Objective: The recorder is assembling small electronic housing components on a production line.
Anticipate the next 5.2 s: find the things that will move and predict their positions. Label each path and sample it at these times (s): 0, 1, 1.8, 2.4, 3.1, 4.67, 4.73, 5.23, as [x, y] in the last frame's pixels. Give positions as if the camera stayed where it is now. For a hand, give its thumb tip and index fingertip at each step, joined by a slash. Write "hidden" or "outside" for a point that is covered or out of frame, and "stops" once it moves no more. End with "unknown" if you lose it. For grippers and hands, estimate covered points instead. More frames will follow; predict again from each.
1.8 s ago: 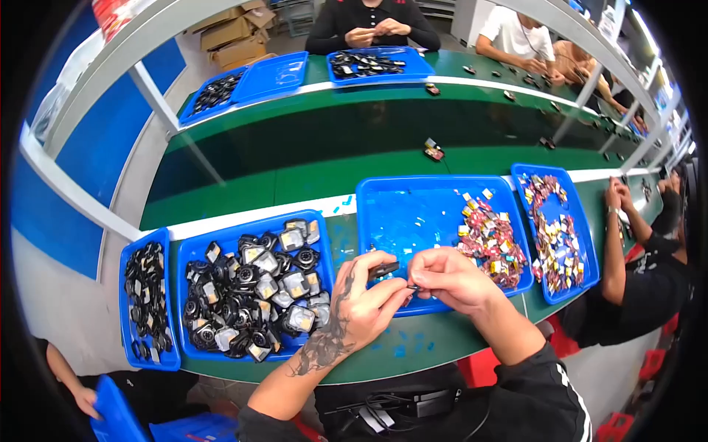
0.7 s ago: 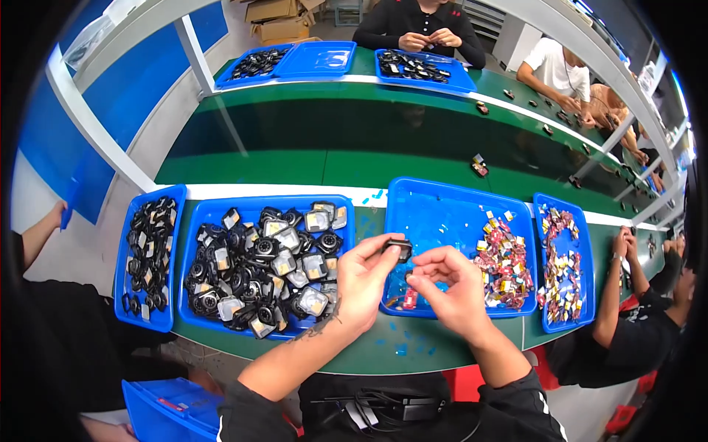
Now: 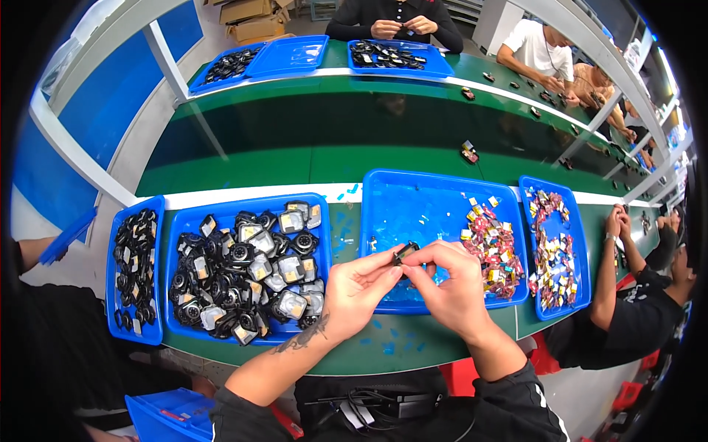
black plastic housing: [406, 254] [397, 253] [406, 265] [391, 243] [390, 265] [408, 263] [408, 261] [405, 168]
red circuit board with battery: hidden hidden hidden [404, 266] [405, 279] [409, 277] [409, 274] [401, 174]
left hand: [398, 273]/[402, 245] [389, 272]/[387, 244] [393, 281]/[396, 253] [377, 257]/[378, 231] [395, 282]/[401, 273] [400, 276]/[406, 248] [400, 275]/[406, 248] [340, 299]/[344, 277]
right hand: [407, 268]/[411, 266] [413, 265]/[419, 265] [408, 270]/[436, 268] [413, 270]/[413, 255] [421, 266]/[423, 268] [412, 275]/[417, 230] [410, 273]/[416, 229] [406, 176]/[407, 152]

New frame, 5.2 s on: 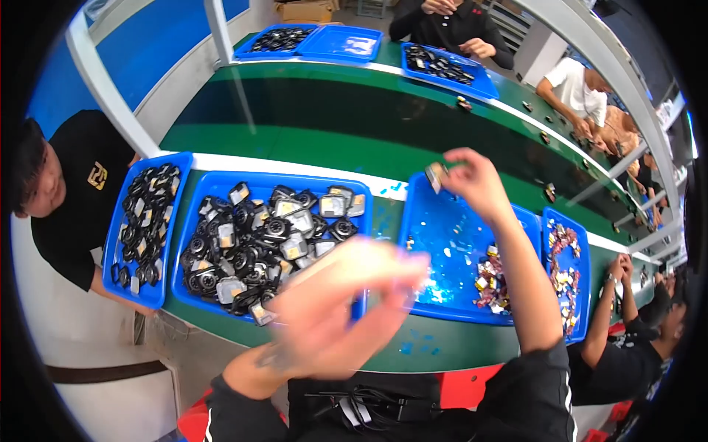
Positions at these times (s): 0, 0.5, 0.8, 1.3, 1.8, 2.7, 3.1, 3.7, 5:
black plastic housing: [438, 175] [451, 162] stops
red circuit board with battery: [434, 180] [447, 158] stops
black plastic housing: hidden hidden [331, 253] [403, 259] [416, 231] [416, 260] [398, 249] [391, 245] [414, 256]
red circuit board with battery: hidden hidden hidden hidden hidden hidden [420, 285] [412, 270] hidden
handful of red circuit boards: hidden hidden hidden hidden hidden hidden [552, 289] [559, 291] [576, 277]
right hand: [443, 183]/[447, 160] [371, 215]/[370, 203] [344, 264]/[335, 249] [474, 248]/[477, 230] [495, 258]/[492, 255] [443, 271]/[447, 265] [543, 314]/[549, 262] [553, 310]/[554, 281] [565, 287]/[569, 276]

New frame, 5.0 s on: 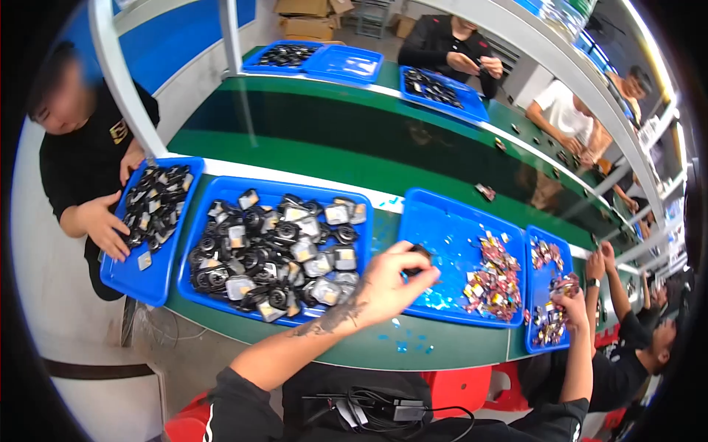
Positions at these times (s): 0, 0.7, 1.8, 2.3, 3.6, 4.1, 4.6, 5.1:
black plastic housing: [416, 260] [240, 380] [337, 269] [445, 261] [420, 257] [413, 248] [433, 256] [437, 259]
handful of red circuit boards: [565, 287] [151, 192] [146, 260] stops
left hand: [433, 276]/[427, 273] [296, 392]/[299, 383] [341, 284]/[338, 280] [425, 281]/[427, 276] [423, 278]/[429, 273] [398, 253]/[408, 239] [416, 278]/[423, 255] [415, 282]/[422, 257]
right hand: [555, 297]/[558, 287] [136, 189]/[140, 179] [350, 269]/[352, 259] [436, 260]/[444, 259] [449, 265]/[444, 256] [439, 275]/[440, 265] [428, 272]/[433, 268] [427, 276]/[431, 272]

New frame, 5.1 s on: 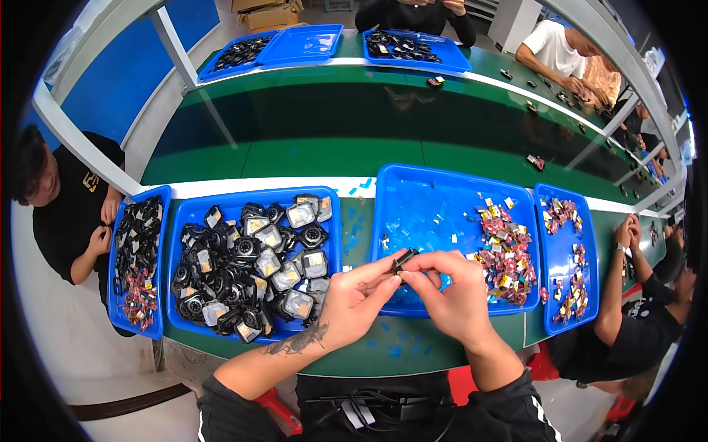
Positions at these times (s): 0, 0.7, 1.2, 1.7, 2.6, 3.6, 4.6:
black plastic housing: [405, 261] [415, 270] [392, 247] [391, 260] [400, 264] [452, 145] [452, 145]
red circuit board with battery: hidden hidden [396, 277] [403, 278] [412, 267] [451, 140] [451, 140]
black plastic housing: hidden hidden hidden hidden hidden [333, 250] [383, 267]
left hand: [396, 281]/[402, 250] [394, 287]/[405, 258] [384, 273]/[400, 250] [393, 280]/[399, 276] [396, 282]/[394, 235] [340, 250]/[335, 236] [408, 281]/[408, 272]
right hand: [408, 273]/[411, 268] [413, 276]/[433, 270] [402, 282]/[406, 268] [413, 277]/[416, 262] [411, 269]/[428, 231] [470, 210]/[469, 199] [417, 268]/[420, 262]

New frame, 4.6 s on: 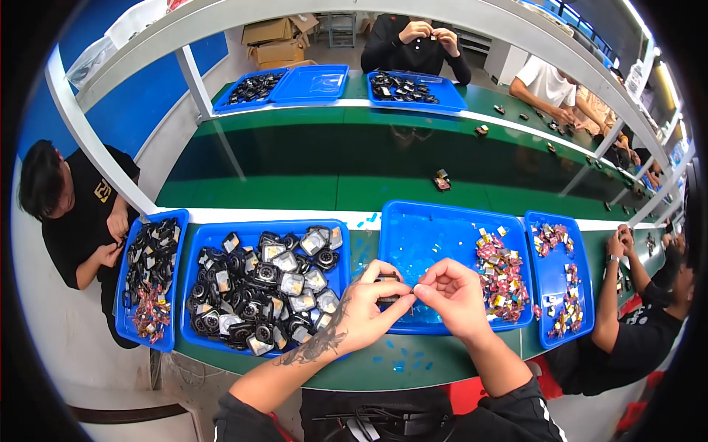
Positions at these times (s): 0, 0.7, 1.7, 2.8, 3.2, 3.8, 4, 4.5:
black plastic housing: [387, 290] [382, 289] [399, 277] [421, 286] [403, 270] [406, 289] [410, 302] [413, 291]
red circuit board with battery: [413, 296] [405, 297] [399, 305] [418, 310] [414, 292] [414, 306] [417, 292] [412, 290]
left hand: [410, 301]/[409, 294] [405, 293]/[409, 291] [398, 292]/[396, 256] [403, 307]/[414, 283] [386, 283]/[390, 261] [396, 313]/[409, 297] [401, 308]/[410, 299] [403, 305]/[411, 293]
right hand: [417, 289]/[420, 284] [433, 283]/[427, 261] [409, 305]/[405, 295] [416, 301]/[426, 300] [413, 308]/[427, 285] [422, 309]/[424, 301] stops

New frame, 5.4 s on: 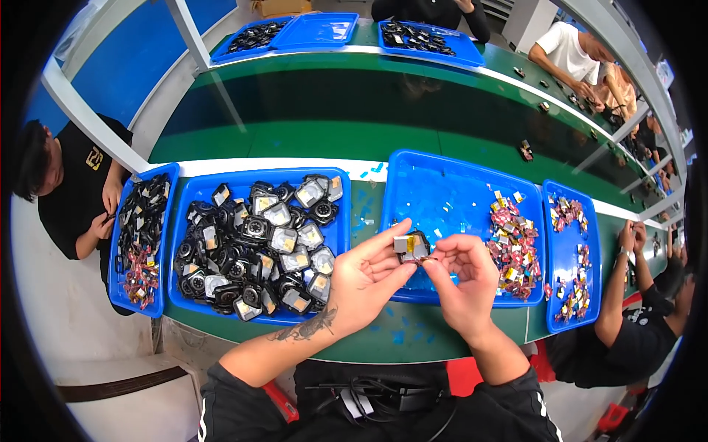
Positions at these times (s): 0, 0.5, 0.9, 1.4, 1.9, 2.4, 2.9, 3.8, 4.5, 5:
black plastic housing: [414, 246] [418, 253] [392, 256] [418, 135] [461, 135] stops
red circuit board with battery: [410, 246] [409, 255] [380, 259] [410, 133] [458, 130] stops
black plastic housing: hidden hidden hidden hidden [389, 241] [387, 244] [391, 245] [390, 256] [383, 249] [385, 250]
red circuit board with battery: hidden hidden hidden hidden hidden hidden [418, 272] [404, 300] [412, 277] [411, 273]
left hand: [410, 269]/[408, 221] [415, 273]/[413, 234] [411, 265]/[402, 222] [321, 207]/[318, 177] [392, 238]/[395, 203] [395, 243]/[402, 230] [413, 267]/[419, 251] [410, 286]/[413, 276] [407, 262]/[408, 254] [405, 261]/[407, 252]
right hand: [426, 261]/[438, 242] [425, 264]/[437, 243] [420, 261]/[424, 242] [424, 142]/[432, 128] [402, 236]/[397, 231] [501, 224]/[505, 219] [432, 257]/[434, 246] [428, 270]/[425, 274] [445, 231]/[445, 221] [410, 258]/[409, 249]

